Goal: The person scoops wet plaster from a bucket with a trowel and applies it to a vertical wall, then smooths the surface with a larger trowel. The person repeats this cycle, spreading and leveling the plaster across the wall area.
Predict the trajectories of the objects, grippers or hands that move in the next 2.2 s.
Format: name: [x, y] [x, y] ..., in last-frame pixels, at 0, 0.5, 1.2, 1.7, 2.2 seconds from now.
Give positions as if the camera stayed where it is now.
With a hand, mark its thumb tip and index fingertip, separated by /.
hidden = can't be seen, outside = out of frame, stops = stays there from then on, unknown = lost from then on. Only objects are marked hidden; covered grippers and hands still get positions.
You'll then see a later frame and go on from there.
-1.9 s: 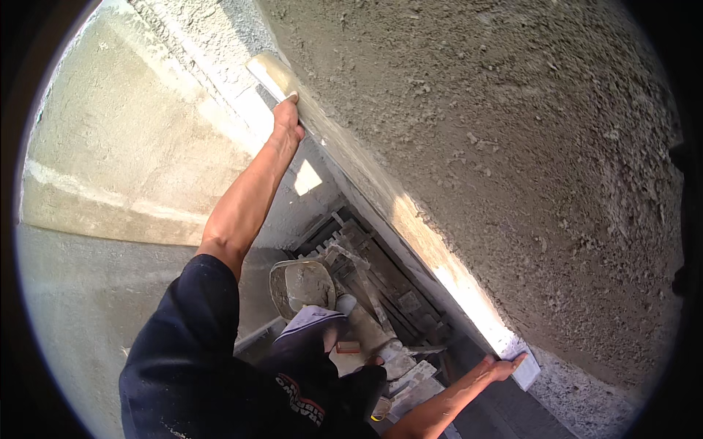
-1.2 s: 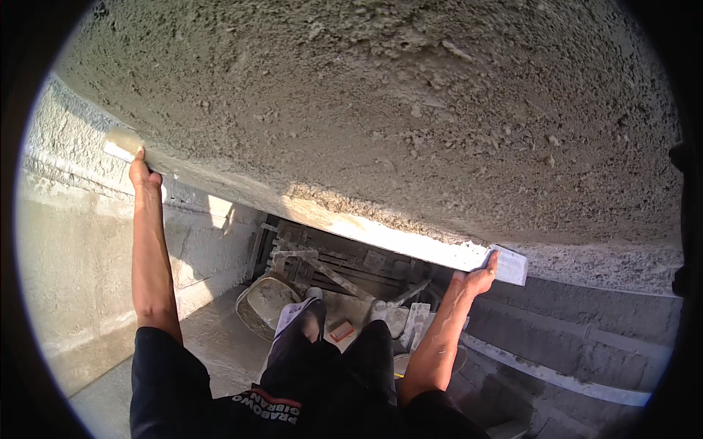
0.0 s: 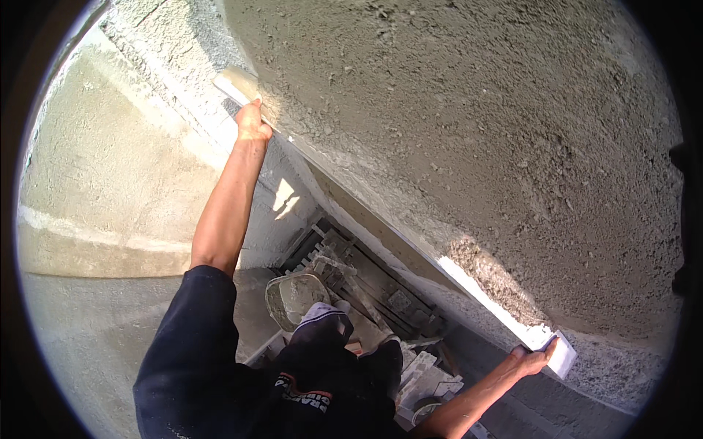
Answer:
long aluminium straightedge: [379, 214] [405, 226] [451, 224] [490, 187] [494, 342]
left hand: [263, 97]/[263, 93] [240, 81]/[246, 75] [232, 49]/[240, 45] [206, 5]/[208, 7] [236, 136]/[247, 125]
right hand: [557, 334]/[554, 331] [561, 343]/[559, 337] [590, 350]/[587, 344] [619, 344]/[617, 339] [610, 426]/[616, 411]

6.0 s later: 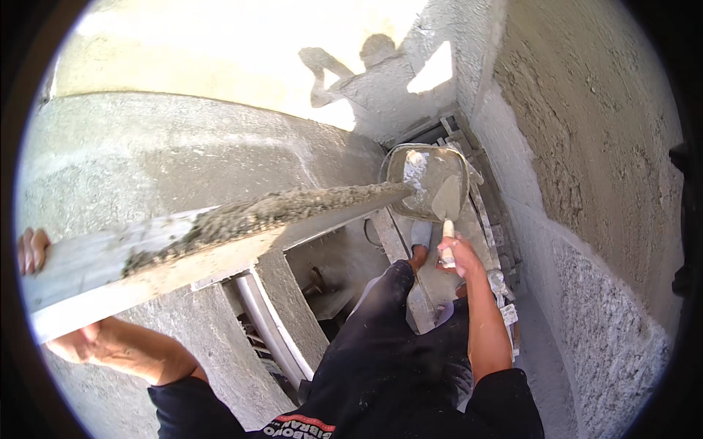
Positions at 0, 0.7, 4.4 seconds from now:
small trowel with wooden handle: [447, 209] [298, 343] [454, 377]
right hand: [441, 243]/[441, 237] outside [437, 381]/[437, 380]

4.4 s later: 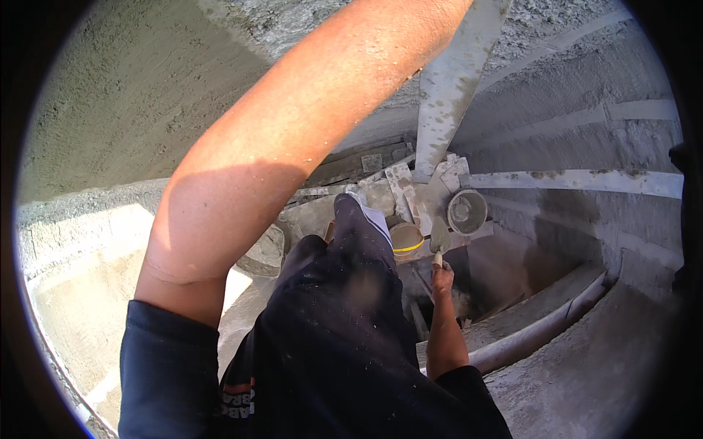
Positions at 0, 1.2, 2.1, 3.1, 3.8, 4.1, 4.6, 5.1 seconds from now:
long aluminium straightedge: [454, 77] [481, 168] stops
small trowel with wooden handle: [439, 241] [442, 206] [271, 244] stops
large rectangular plastering float: [404, 191] [404, 191] [404, 191] [404, 191] [404, 191] [405, 193] [404, 194] [357, 178]
water bucket with yellow handle: [405, 239] [405, 239] [405, 239] [402, 241] [404, 238] [409, 243] [416, 247] [421, 220]
right hand: [434, 263]/[436, 261] [446, 231]/[448, 229] [300, 243]/[303, 239] [430, 242]/[434, 251] [425, 258]/[421, 263] [431, 270]/[424, 275] [439, 271]/[432, 274] [441, 236]/[438, 244]

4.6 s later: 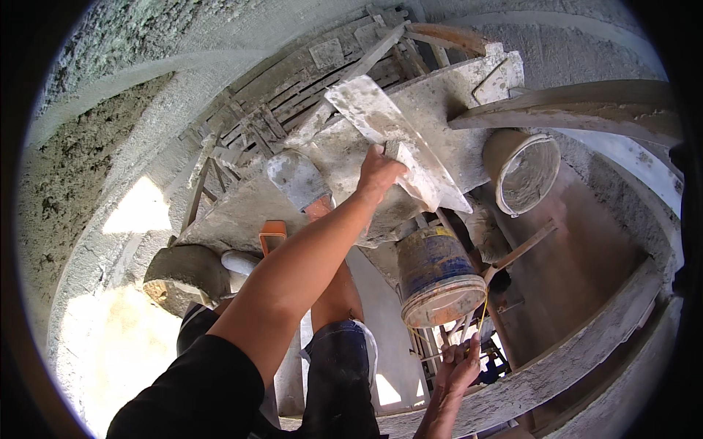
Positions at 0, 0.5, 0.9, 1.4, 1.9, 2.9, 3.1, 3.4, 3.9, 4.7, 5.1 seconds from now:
large rectangular plastering float: [398, 145] [260, 172] [184, 255] hidden hidden hidden hidden hidden hidden [113, 425] [120, 424]
water bucket with yellow handle: [438, 277] [448, 228] [450, 194] [446, 187] [458, 190] stops
left hand: [406, 167]/[389, 151] [254, 197]/[254, 167] [161, 250]/[171, 233] unknown
right hand: [481, 338]/[469, 339] [493, 271]/[485, 287] [498, 221]/[489, 238] [478, 204]/[490, 198] [289, 224]/[294, 218] unknown

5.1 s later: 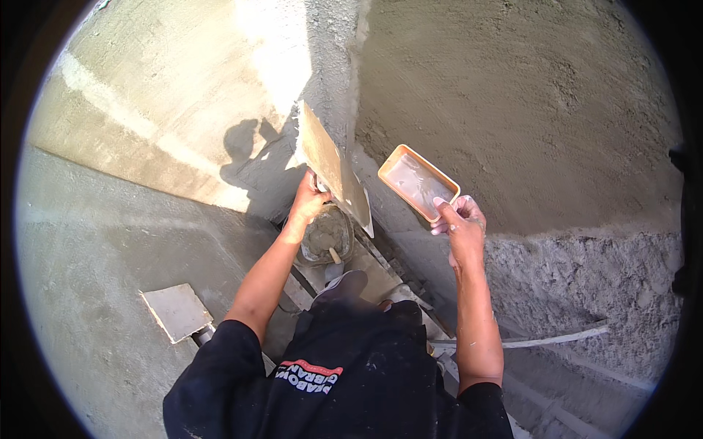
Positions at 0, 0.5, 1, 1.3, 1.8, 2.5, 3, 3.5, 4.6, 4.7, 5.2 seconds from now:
large rectangular plastering float: [333, 167] [280, 210] [277, 230] [278, 229] [280, 226] [294, 223] [293, 216] [287, 208] [381, 251] [411, 260] [544, 253]
small orange plastic container: [418, 184] [311, 199] [329, 227] [320, 225] [326, 217] [402, 257] [394, 245] [435, 333] [417, 354] stops
left hand: [333, 195]/[329, 167] [285, 219]/[274, 214] [267, 234]/[265, 224] [279, 237]/[271, 223] [262, 227]/[269, 220] [276, 227]/[280, 218] [299, 234]/[288, 222] [280, 213]/[278, 208] [380, 253]/[366, 250] [413, 266]/[397, 263] [455, 278]/[451, 262]
right hand: [440, 200]/[451, 213] [331, 204]/[346, 209] [342, 234]/[356, 238] [331, 236]/[344, 239] [331, 232]/[345, 232] [402, 264]/[411, 273] [404, 259]/[410, 267] [428, 343]/[426, 346] [429, 326]/[431, 324] [425, 308]/[435, 296] [509, 275]/[522, 280]

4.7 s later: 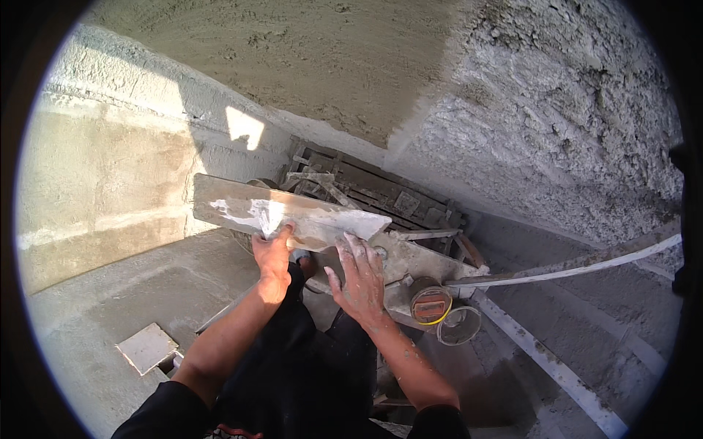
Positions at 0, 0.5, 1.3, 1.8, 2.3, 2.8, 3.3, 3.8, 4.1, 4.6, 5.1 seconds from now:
large rectangular plastering float: [288, 214] [478, 80] [457, 70] hidden hidden outside [210, 9] [190, 17] [159, 17] [165, 24] [173, 32]
left hand: [287, 223]/[274, 226] [305, 227]/[286, 202] [244, 283]/[235, 272] [252, 257]/[244, 249] [243, 262]/[236, 258] [259, 278]/[256, 278] [254, 284]/[256, 284] [252, 276]/[254, 276] [283, 264]/[286, 264] [291, 256]/[295, 256] [302, 249]/[305, 249]
right hand: [341, 273]/[348, 251] [412, 174]/[452, 175] [417, 101]/[447, 109] outside unknown

